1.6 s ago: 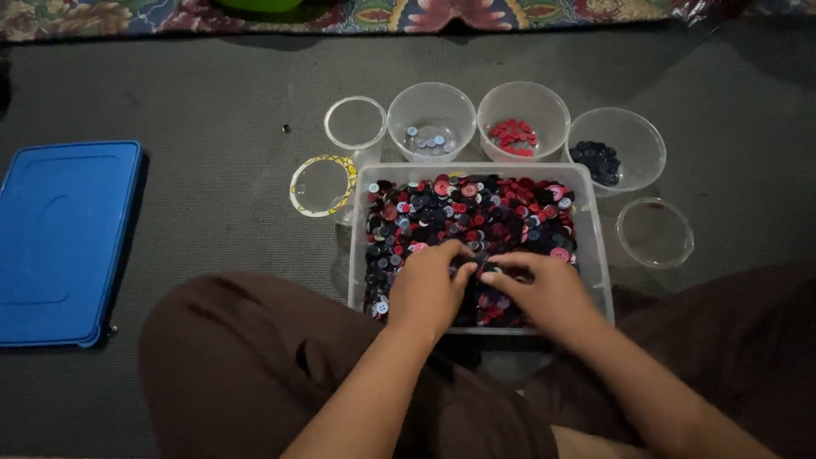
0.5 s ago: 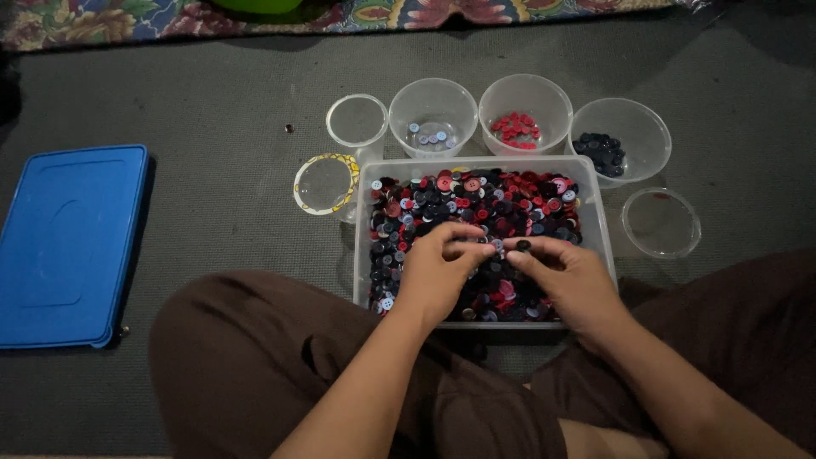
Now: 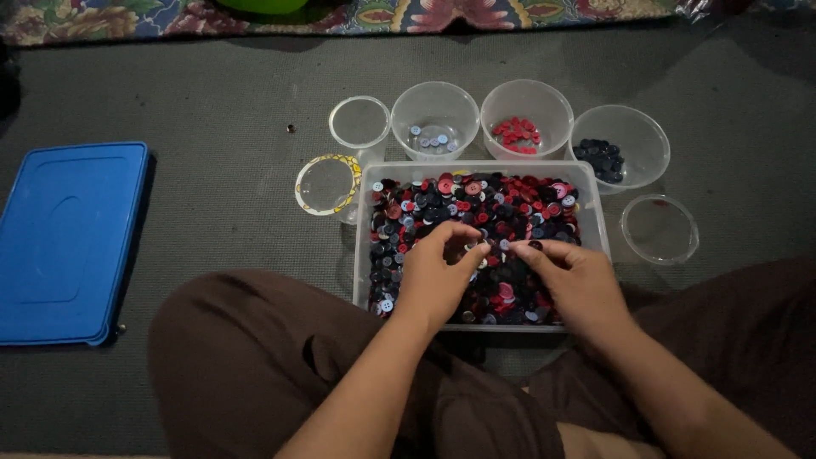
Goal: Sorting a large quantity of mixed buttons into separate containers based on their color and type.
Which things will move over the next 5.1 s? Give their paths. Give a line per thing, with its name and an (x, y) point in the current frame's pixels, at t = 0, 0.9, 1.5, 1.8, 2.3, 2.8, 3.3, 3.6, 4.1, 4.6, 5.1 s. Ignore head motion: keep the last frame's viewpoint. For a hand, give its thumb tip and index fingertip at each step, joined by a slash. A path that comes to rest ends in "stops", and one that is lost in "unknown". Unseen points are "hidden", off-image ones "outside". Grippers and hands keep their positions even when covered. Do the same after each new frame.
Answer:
small black button: (535, 245) (561, 160) hidden hidden hidden hidden hidden hidden hidden hidden hidden
small grey button: (490, 242) (474, 250) (477, 250) (480, 249) (486, 249) (509, 242) (509, 240) hidden hidden hidden hidden
left hand: (483, 250)/(477, 241) (466, 258)/(468, 252) (472, 260)/(469, 258) (471, 265)/(464, 260) (483, 257)/(478, 246) (483, 242)/(480, 234) (486, 242)/(481, 233) (488, 251)/(485, 243) (463, 252)/(461, 232) (472, 249)/(466, 247) (473, 246)/(474, 241)
right hand: (522, 253)/(521, 252) (577, 158)/(569, 164) (599, 153)/(595, 151) (510, 223)/(511, 206) (501, 252)/(497, 238) (513, 249)/(511, 229) (516, 245)/(513, 234) (501, 257)/(502, 245) (512, 180)/(511, 182) (520, 166)/(519, 170) (482, 249)/(478, 238)

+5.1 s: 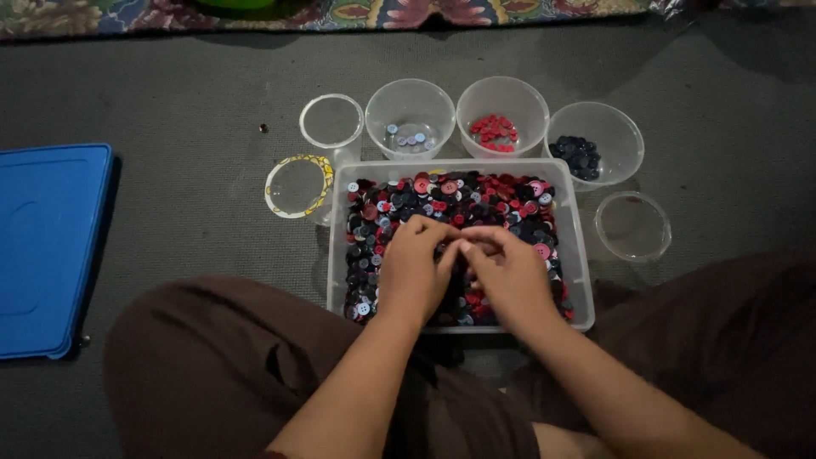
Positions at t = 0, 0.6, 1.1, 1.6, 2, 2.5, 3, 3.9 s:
left hand: (457, 247)/(458, 242) (452, 237)/(458, 219) (452, 242)/(452, 236) (457, 226)/(458, 218) (455, 223)/(440, 209) (461, 231)/(452, 219) (466, 242)/(461, 227) (447, 258)/(453, 255)
right hand: (466, 250)/(463, 239) (482, 228)/(482, 225) (506, 127)/(519, 123) (473, 227)/(468, 211) (482, 219)/(480, 199) (482, 233)/(486, 203) (479, 234)/(481, 215) (582, 164)/(595, 159)

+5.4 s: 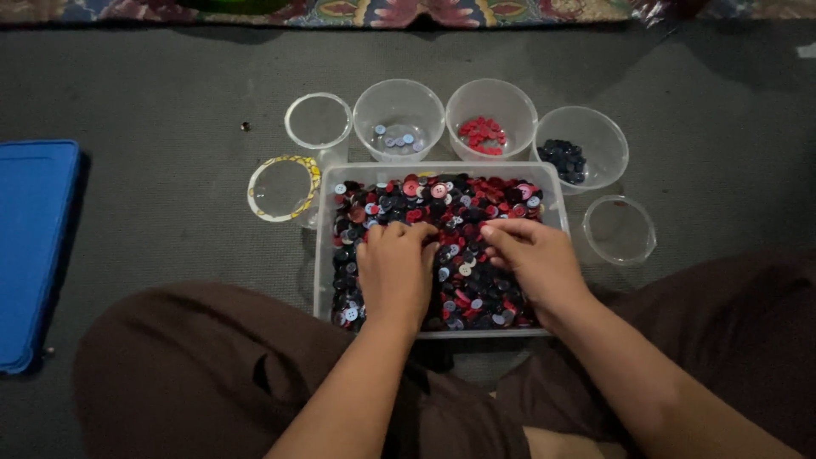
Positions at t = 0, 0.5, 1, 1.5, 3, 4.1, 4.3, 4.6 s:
left hand: (435, 244)/(434, 235) (453, 234)/(450, 233) (444, 238)/(447, 233) (442, 248)/(433, 236) (428, 237)/(415, 255) (410, 227)/(411, 206) (412, 218)/(415, 202) (410, 233)/(419, 208)
right hand: (483, 230)/(488, 226) (469, 241)/(472, 234) (465, 220)/(464, 218) (493, 152)/(492, 159) (442, 287)/(434, 245) (431, 254)/(448, 207) (456, 243)/(465, 204) (485, 252)/(482, 197)

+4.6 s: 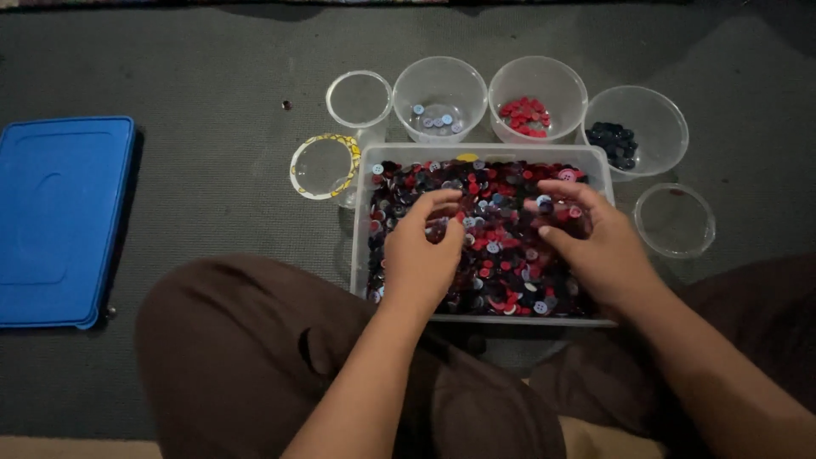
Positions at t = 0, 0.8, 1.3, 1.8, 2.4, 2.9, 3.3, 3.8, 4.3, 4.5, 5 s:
light blue button: hidden hidden hidden hidden (458, 210) (468, 201) (476, 208) (488, 222) (461, 188) (444, 152) hidden
light blue button: hidden hidden hidden hidden (542, 215) (544, 213) (517, 215) (491, 226) (461, 188) (444, 152) hidden
left hand: (451, 219)/(459, 193) (459, 248)/(472, 227) (469, 227)/(471, 213) (470, 229)/(469, 216) (456, 212)/(461, 211) (460, 207)/(460, 204) (470, 215)/(471, 210) (480, 229)/(481, 223) (462, 200)/(459, 197) (448, 155)/(440, 158) (449, 203)/(447, 198)
right hand: (528, 240)/(526, 183) (500, 245)/(499, 231) (501, 246)/(504, 236) (514, 237)/(510, 228) (546, 222)/(549, 221) (544, 226)/(552, 221) (515, 226)/(520, 221) (498, 237)/(496, 229) (498, 238)/(497, 219) (498, 244)/(494, 226) (515, 245)/(515, 230)

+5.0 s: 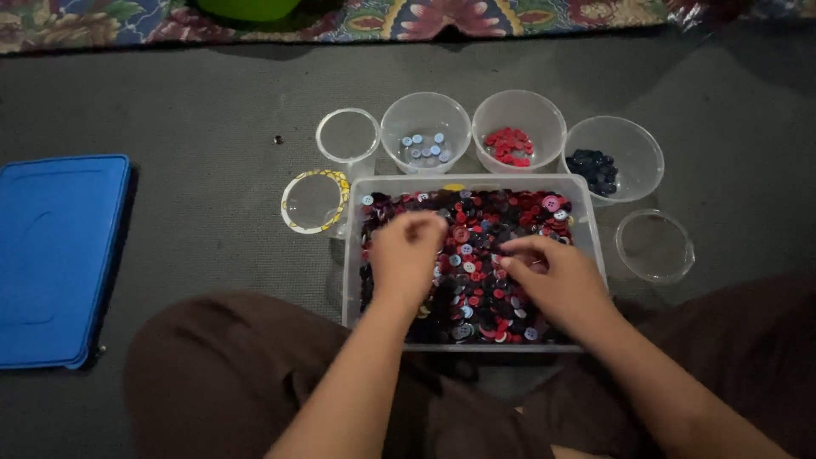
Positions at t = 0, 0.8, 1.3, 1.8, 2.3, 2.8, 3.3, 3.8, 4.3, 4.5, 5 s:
small red button: hidden hidden hidden hidden hidden hidden (502, 261) (493, 260) (485, 254) hidden hidden
left hand: (442, 229)/(440, 224) (461, 264)/(464, 256) (445, 264)/(456, 246) (460, 276)/(461, 255) (481, 250)/(489, 242) (466, 268)/(470, 255) (495, 269)/(494, 261) (490, 269)/(485, 264) (477, 261)/(474, 251) (468, 257)/(464, 245) (466, 258)/(460, 248)
right hand: (508, 269)/(508, 254) (530, 276)/(523, 261) (484, 281)/(482, 255) (523, 263)/(521, 255) (530, 268)/(526, 252) (540, 255)/(536, 240) (514, 263)/(510, 245) (502, 268)/(496, 249) (483, 266)/(485, 248) (517, 225)/(515, 211) (507, 210)/(503, 186)

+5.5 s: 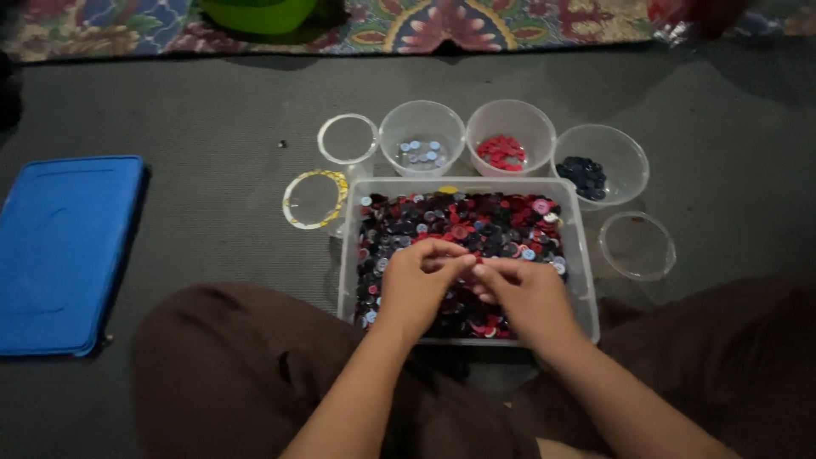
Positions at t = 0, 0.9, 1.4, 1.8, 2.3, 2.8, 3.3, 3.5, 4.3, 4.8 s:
dark navy button: hidden hidden hidden hidden hidden hidden (476, 232) (487, 237) (496, 241) (549, 175)
left hand: (470, 266)/(464, 254) (467, 287)/(468, 280) (470, 279)/(469, 275) (467, 277)/(466, 271) (450, 255)/(437, 251) (445, 245)/(435, 234) (472, 248)/(463, 232) (462, 241)/(459, 228) (490, 263)/(484, 261) (479, 290)/(479, 277)
right hand: (479, 273)/(477, 265) (483, 303)/(483, 271) (510, 293)/(506, 278) (520, 282)/(516, 270) (529, 271)/(520, 266) (517, 270)/(514, 261) (489, 254)/(483, 238) (498, 250)/(497, 231) (507, 242)/(509, 226) (563, 171)/(559, 171)

